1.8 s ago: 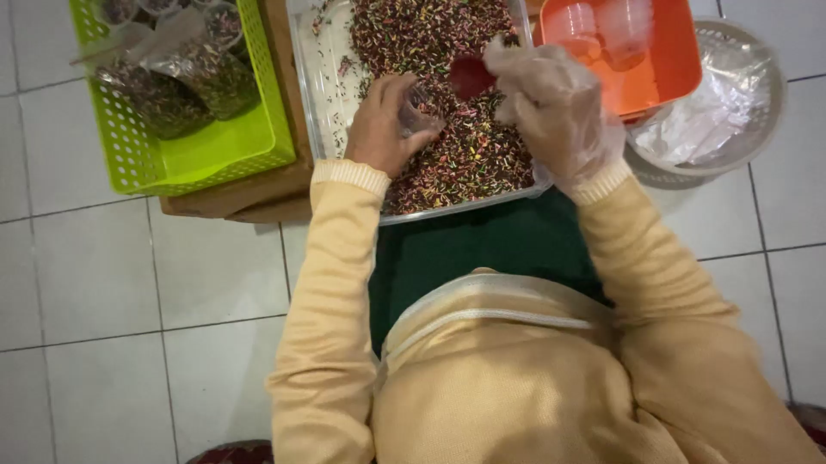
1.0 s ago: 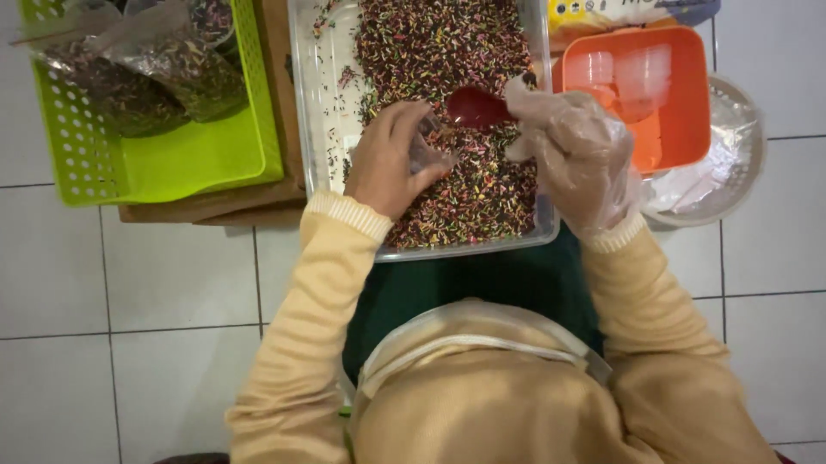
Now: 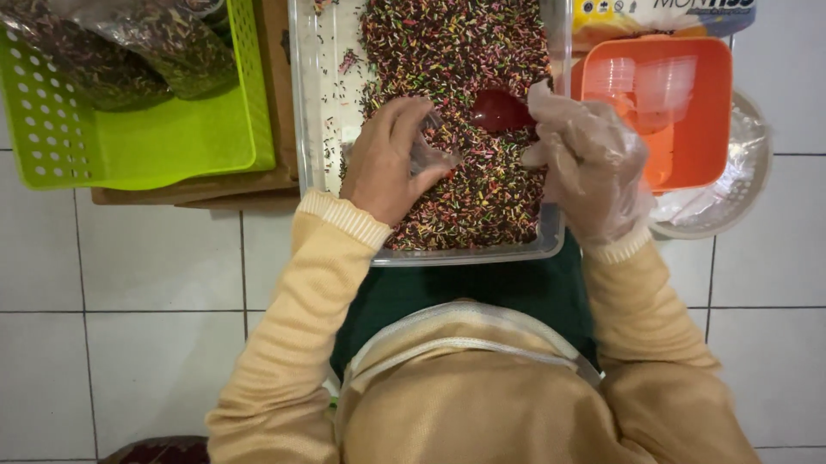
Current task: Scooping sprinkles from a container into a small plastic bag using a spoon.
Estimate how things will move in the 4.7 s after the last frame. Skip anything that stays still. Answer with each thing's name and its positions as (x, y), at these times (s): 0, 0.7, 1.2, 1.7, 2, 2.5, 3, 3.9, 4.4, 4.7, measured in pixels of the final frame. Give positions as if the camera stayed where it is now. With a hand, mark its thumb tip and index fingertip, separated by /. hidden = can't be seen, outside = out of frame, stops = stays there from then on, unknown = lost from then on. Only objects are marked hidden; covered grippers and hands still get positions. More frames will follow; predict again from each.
red plastic spoon: (503, 111) (502, 117) (495, 110) (493, 118) (490, 118) (485, 109) (481, 113) (503, 123) (498, 101) (494, 114)
small clear plastic cup: (432, 139) (418, 123) (438, 133) (433, 133) (433, 134) (434, 134) (425, 129) (437, 131) stops
left hand: (451, 172)/(429, 104) (436, 157)/(420, 82) (453, 165)/(438, 98) (446, 163)/(431, 99) (445, 165)/(429, 100) (443, 162)/(432, 101) (443, 149)/(423, 95) (450, 164)/(436, 94) stops
right hand: (539, 122)/(544, 114) (555, 112)/(538, 118) (561, 127)/(552, 154) (540, 120)/(523, 116) (561, 118)/(540, 146) (532, 110)/(519, 109) (549, 118)/(531, 113) (557, 118)/(540, 124) (545, 113)/(534, 113) (550, 106)/(528, 107)

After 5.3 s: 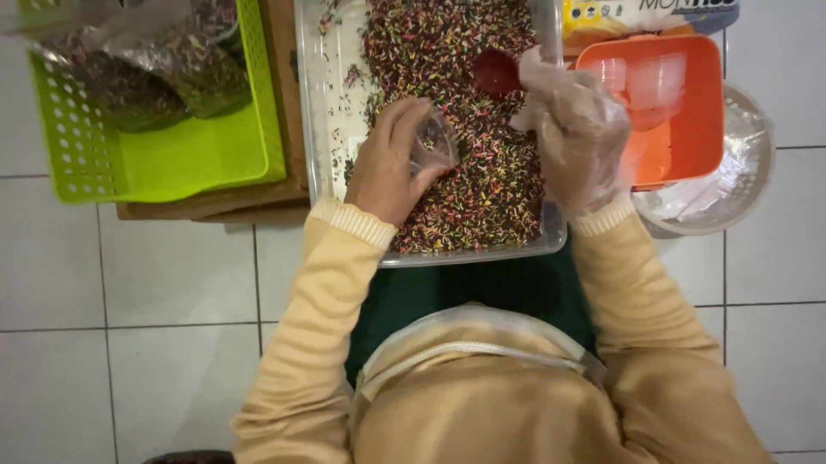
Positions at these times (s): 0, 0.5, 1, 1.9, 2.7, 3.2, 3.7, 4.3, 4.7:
red plastic spoon: (499, 73) (494, 91) (510, 86) (504, 84) (517, 149) (486, 147) (506, 151) (514, 129) (521, 145)
right hand: (557, 83)/(537, 74) (552, 84)/(533, 85) (561, 90)/(530, 86) (551, 72)/(531, 68) (587, 152)/(560, 160) (550, 161)/(532, 152) (557, 138)/(540, 154) (540, 149)/(545, 132) (554, 136)/(540, 130)

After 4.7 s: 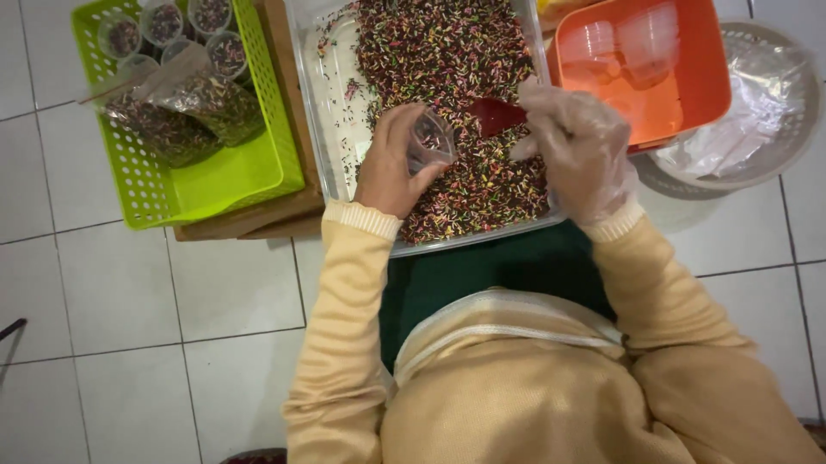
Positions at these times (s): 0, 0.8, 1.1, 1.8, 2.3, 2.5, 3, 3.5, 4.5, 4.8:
red plastic spoon: (501, 116) (489, 120) (493, 120) (490, 122) (476, 110) (495, 90) (488, 107) (502, 110) (458, 123) (482, 108)
right hand: (531, 101)/(517, 98) (522, 121)/(513, 115) (541, 99)/(520, 102) (524, 120)/(510, 109) (522, 112)/(510, 112) (528, 105)/(518, 94) (513, 96)/(508, 88) (563, 109)/(566, 121) (515, 125)/(497, 119) (516, 106)/(509, 98)

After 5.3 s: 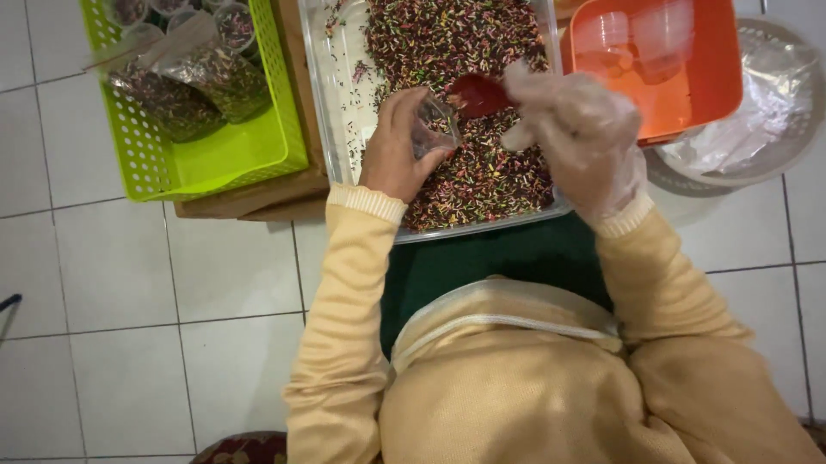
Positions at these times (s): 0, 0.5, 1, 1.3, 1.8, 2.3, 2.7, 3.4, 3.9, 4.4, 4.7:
red plastic spoon: (480, 95) (501, 103) (477, 96) (488, 89) (469, 99) (495, 93) (493, 104) (487, 95) (470, 91) (494, 76) (503, 73)
right hand: (530, 98)/(515, 95) (533, 97)/(526, 92) (518, 103)/(508, 87) (534, 86)/(524, 95) (530, 84)/(513, 93) (554, 95)/(533, 87) (534, 78)/(520, 86) (524, 87)/(515, 87) (523, 91)/(508, 86) (537, 76)/(522, 62) (552, 56)/(530, 72)

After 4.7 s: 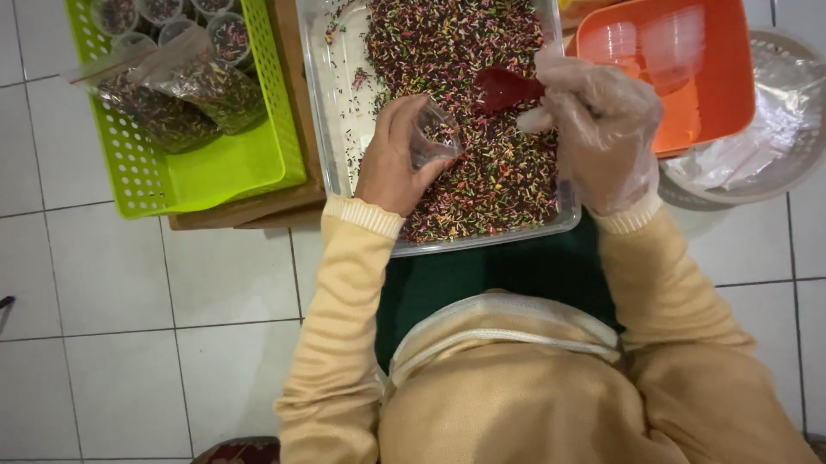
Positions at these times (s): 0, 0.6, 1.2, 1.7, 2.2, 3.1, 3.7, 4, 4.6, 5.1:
red plastic spoon: (507, 89) (504, 102) (503, 110) (513, 162) (504, 142) (511, 94) (510, 80) (496, 90) (519, 91) (502, 106)
small clear plastic cup: (435, 133) (420, 122) (432, 131) (435, 131) stops
left hand: (451, 164)/(424, 97) (434, 145)/(412, 92) (446, 161)/(425, 99) (450, 162)/(427, 98) (455, 160)/(426, 99) (448, 161)/(425, 102) stops
right hand: (558, 73)/(535, 90) (544, 98)/(535, 99) (560, 93)/(537, 106) (572, 167)/(547, 169) (548, 149)/(523, 131) (561, 91)/(549, 83) (567, 100)/(570, 111) (540, 88)/(526, 73) (572, 109)/(561, 104) (550, 106)/(542, 99)

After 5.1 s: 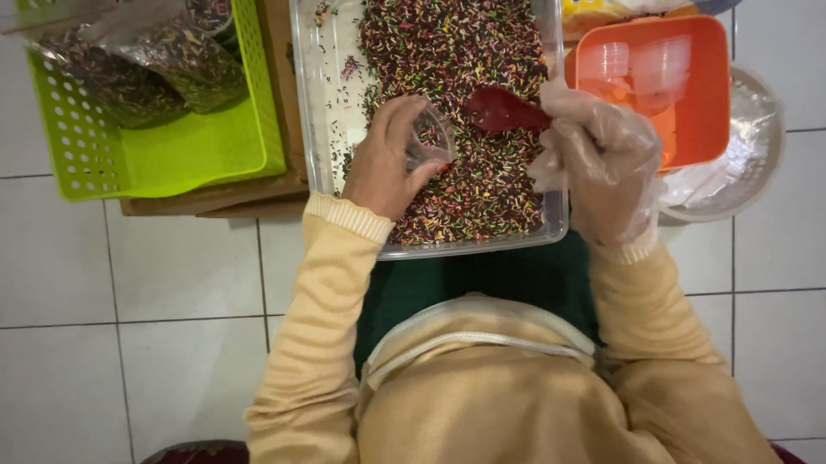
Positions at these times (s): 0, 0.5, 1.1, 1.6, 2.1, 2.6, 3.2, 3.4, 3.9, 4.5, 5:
red plastic spoon: (507, 112) (511, 59) (514, 99) (502, 106) (501, 90) (485, 109) (511, 110) (485, 121) (508, 130) (498, 127) (517, 154)
right hand: (555, 117)/(549, 109) (536, 77)/(519, 49) (557, 94)/(534, 99) (548, 115)/(535, 103) (539, 97)/(526, 96) (542, 119)/(522, 115) (562, 117)/(538, 107) (540, 128)/(520, 126) (535, 145)/(529, 132) (549, 145)/(532, 132) (565, 136)/(541, 146)

